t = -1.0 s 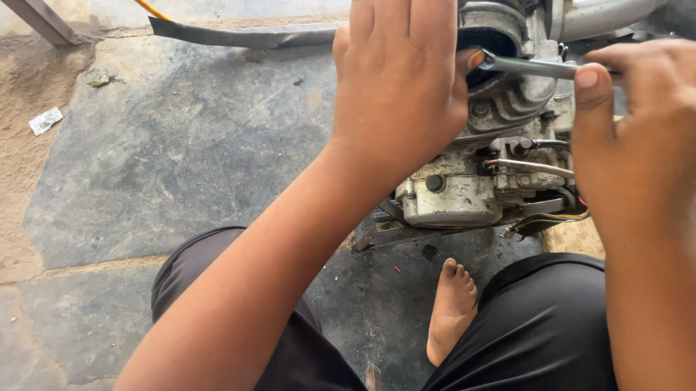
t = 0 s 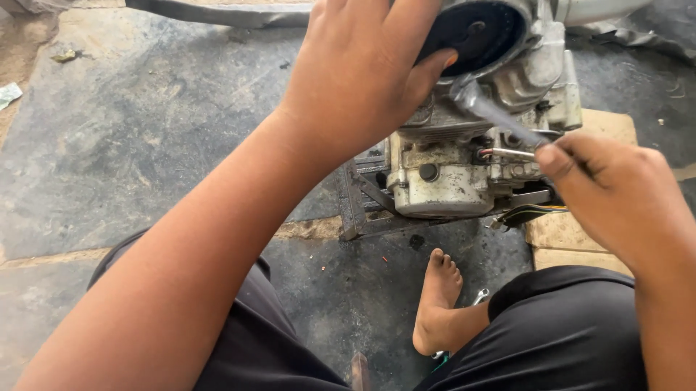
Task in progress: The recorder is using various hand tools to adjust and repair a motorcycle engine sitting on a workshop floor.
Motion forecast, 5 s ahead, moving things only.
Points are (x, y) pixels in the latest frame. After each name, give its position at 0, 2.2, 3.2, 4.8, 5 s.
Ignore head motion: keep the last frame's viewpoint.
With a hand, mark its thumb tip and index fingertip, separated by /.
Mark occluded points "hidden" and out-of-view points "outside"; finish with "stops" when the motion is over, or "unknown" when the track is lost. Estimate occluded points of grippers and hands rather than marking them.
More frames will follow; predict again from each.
long silver ring spanner: (565, 157) (655, 194) (612, 162) hidden (580, 254)
left hand: (441, 56)/outside (465, 107)/(471, 86) (515, 216)/(502, 177) (480, 211)/(471, 192) (476, 203)/(474, 189)
right hand: (540, 152)/(551, 161) (624, 192)/(617, 179) (585, 147)/(589, 162) unknown

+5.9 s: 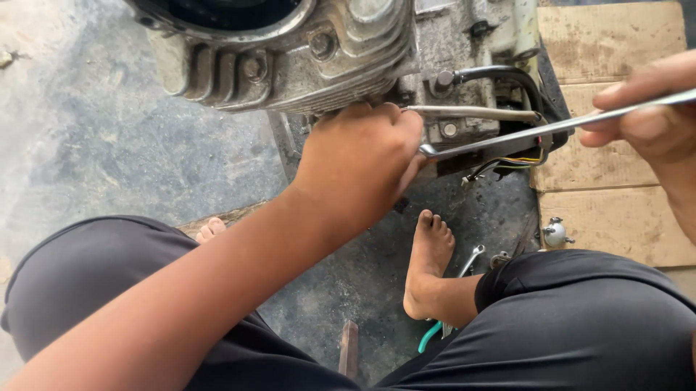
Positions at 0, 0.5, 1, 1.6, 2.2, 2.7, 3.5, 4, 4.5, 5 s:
long silver ring spanner: (576, 122) (593, 79) (621, 68) (577, 85) (597, 87) (381, 154) (632, 102) (602, 83) outside outside
left hand: (418, 162)/(397, 144) (413, 149)/(410, 132) (400, 154)/(399, 132) (399, 154)/(401, 143) (400, 160)/(397, 146) (413, 152)/(411, 146) (449, 159)/(433, 131) (463, 153)/(437, 136) (526, 138)/(488, 148) unknown
right hand: (609, 111)/(607, 103) (601, 60)/(594, 55) outside outside/(695, 73) outside (334, 104)/(411, 152) outside (645, 26)/outside outside outside

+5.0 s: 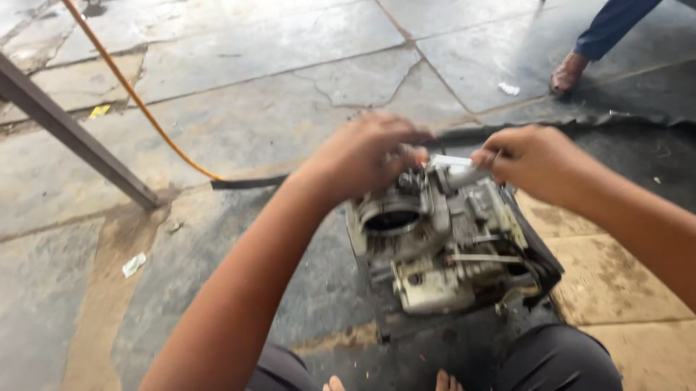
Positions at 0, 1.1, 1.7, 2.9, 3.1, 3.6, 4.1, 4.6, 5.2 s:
long silver ring spanner: (489, 163) (489, 156) (491, 165) (476, 141) (464, 137) (492, 151) (481, 170) (467, 127) (463, 216)
left hand: (423, 157)/(423, 136) (403, 145)/(401, 141) (399, 142)/(397, 142) (397, 150)/(397, 147) (393, 150)/(395, 147) (385, 159)/(397, 147) (385, 160)/(394, 153) stops
right hand: (472, 153)/(482, 162) (447, 157)/(472, 165) (441, 161)/(474, 175) (448, 134)/(470, 147) (437, 141)/(466, 144) (445, 168)/(460, 165) (477, 179)/(462, 155) (460, 137)/(444, 126) (445, 207)/(442, 197)

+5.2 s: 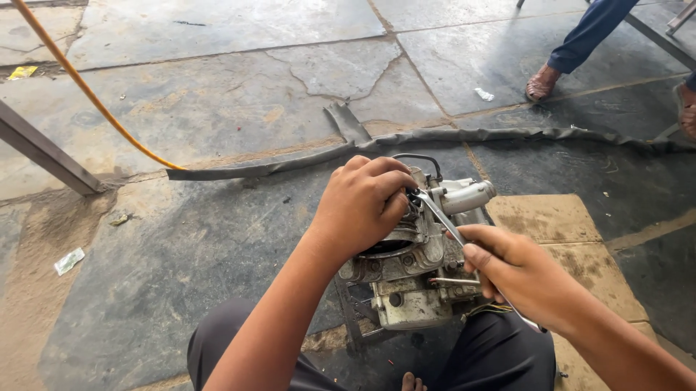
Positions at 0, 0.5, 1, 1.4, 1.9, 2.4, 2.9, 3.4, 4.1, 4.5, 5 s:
long silver ring spanner: (474, 255) (482, 245) (476, 254) (477, 252) (464, 260) (472, 256) (493, 251) (504, 218) (494, 221) stops
left hand: (401, 193)/(408, 186) (401, 191)/(409, 184) (400, 189)/(409, 181) (402, 187)/(409, 180) (401, 185)/(405, 177) (401, 187)/(407, 177) (402, 189)/(409, 178) (401, 189)/(408, 180) (403, 188)/(410, 179) (402, 188)/(410, 179) (423, 232)/(413, 176)
right hand: (457, 246)/(450, 230) (460, 224)/(450, 238) (478, 234)/(446, 227) (514, 260)/(466, 233) (480, 267)/(451, 237) (490, 261)/(469, 243) (497, 244)/(483, 251) (501, 211)/(491, 221) (494, 220)/(483, 224) (491, 230)/(480, 225) (532, 252)/(484, 212)

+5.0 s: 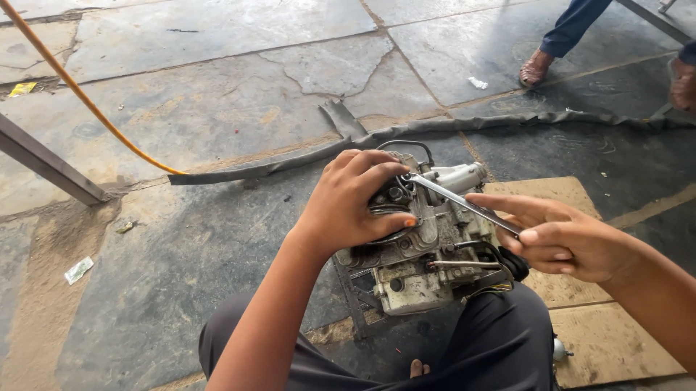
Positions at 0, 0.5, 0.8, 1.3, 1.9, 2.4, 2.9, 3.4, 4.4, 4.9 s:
long silver ring spanner: (481, 211) (476, 213) (472, 219) (475, 226) (470, 231) (483, 173) (483, 193) (482, 197) stops
left hand: (414, 221)/(401, 168) (411, 216)/(396, 168) (411, 215)/(397, 168) (413, 217)/(397, 173) (413, 219)/(396, 177) (410, 221)/(395, 179) (408, 220)/(394, 178) stops
right hand: (520, 235)/(474, 199) (509, 240)/(482, 214) (498, 248)/(479, 221) (490, 253)/(483, 223) (423, 191)/(419, 199) (416, 178)/(424, 182) (414, 180)/(427, 186) (409, 227)/(414, 168) (400, 231)/(426, 176) (397, 237)/(422, 174)

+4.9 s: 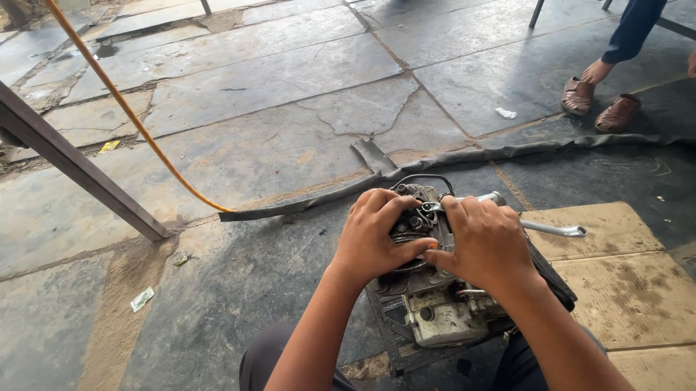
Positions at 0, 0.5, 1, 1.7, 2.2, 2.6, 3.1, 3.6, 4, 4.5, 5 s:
long silver ring spanner: (503, 219) (505, 221) (507, 222) (503, 224) (507, 211) (509, 220) (511, 207) (510, 201) (501, 203) (502, 223) (503, 231)
left hand: (434, 243)/(414, 202) (431, 239)/(415, 203) (426, 228)/(415, 202) (426, 230)/(413, 201) (425, 233)/(416, 204) stops
right hand: (425, 260)/(447, 198) (425, 259)/(458, 208) (425, 256)/(467, 226) (424, 256)/(464, 224) (432, 213)/(461, 212) (438, 216)/(439, 197) (434, 218)/(443, 203) (430, 223)/(455, 205) (443, 233)/(468, 226) (438, 211)/(452, 210) (449, 213)/(459, 216)

